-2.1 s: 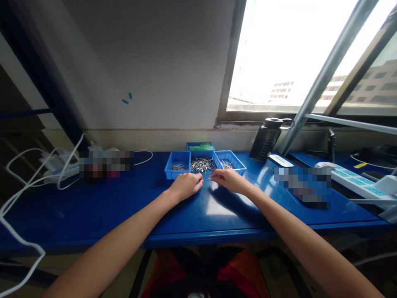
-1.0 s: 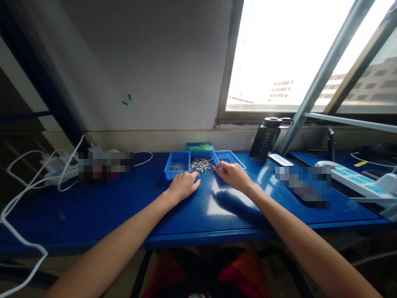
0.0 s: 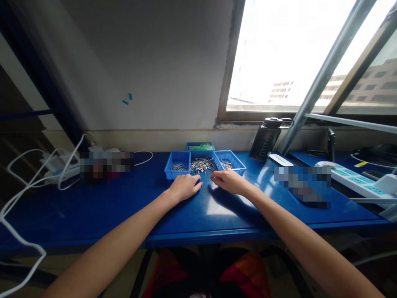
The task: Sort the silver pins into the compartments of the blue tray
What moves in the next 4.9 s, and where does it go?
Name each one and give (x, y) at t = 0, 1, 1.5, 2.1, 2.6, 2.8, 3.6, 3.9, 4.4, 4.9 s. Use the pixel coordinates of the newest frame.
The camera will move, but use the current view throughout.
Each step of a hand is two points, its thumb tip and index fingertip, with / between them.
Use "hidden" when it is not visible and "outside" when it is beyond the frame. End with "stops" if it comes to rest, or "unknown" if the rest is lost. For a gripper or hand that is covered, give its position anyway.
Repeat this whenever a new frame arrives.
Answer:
silver pin: hidden (200, 175) (205, 182) (207, 182) (208, 180) (208, 180) (207, 183) (207, 182) (207, 180) (207, 179)

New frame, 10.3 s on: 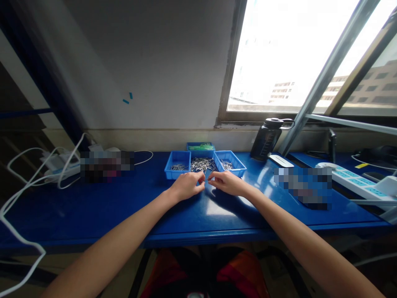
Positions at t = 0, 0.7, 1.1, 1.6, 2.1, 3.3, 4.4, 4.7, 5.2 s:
silver pin: (207, 181) (207, 178) (209, 182) (207, 178) (207, 179) (228, 164) hidden hidden hidden
left hand: (204, 184)/(204, 183) (205, 179)/(203, 181) (207, 185)/(209, 183) (204, 181)/(202, 181) (204, 183)/(202, 184) (200, 183)/(196, 180) stops
right hand: (210, 183)/(208, 182) (213, 180)/(211, 183) (211, 185)/(211, 187) (213, 179)/(212, 180) (213, 179)/(210, 180) (230, 162)/(232, 163) (215, 177)/(213, 177) (216, 178)/(215, 180) (214, 176)/(216, 177)

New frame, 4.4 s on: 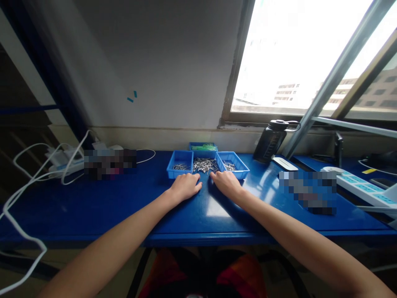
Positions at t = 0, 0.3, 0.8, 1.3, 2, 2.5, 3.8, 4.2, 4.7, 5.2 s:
left hand: (202, 183)/(199, 181) (203, 183)/(199, 181) (203, 184)/(199, 181) (203, 184)/(199, 181) (203, 184)/(199, 181) (203, 184)/(199, 182) (205, 185)/(204, 185) (205, 181)/(203, 182) (209, 184)/(210, 183) (207, 184)/(205, 184)
right hand: (218, 178)/(215, 178) (218, 178)/(217, 181) (217, 177)/(219, 178) (216, 177)/(218, 178) (217, 177)/(220, 180) (218, 177)/(220, 178) (211, 185)/(209, 183) stops

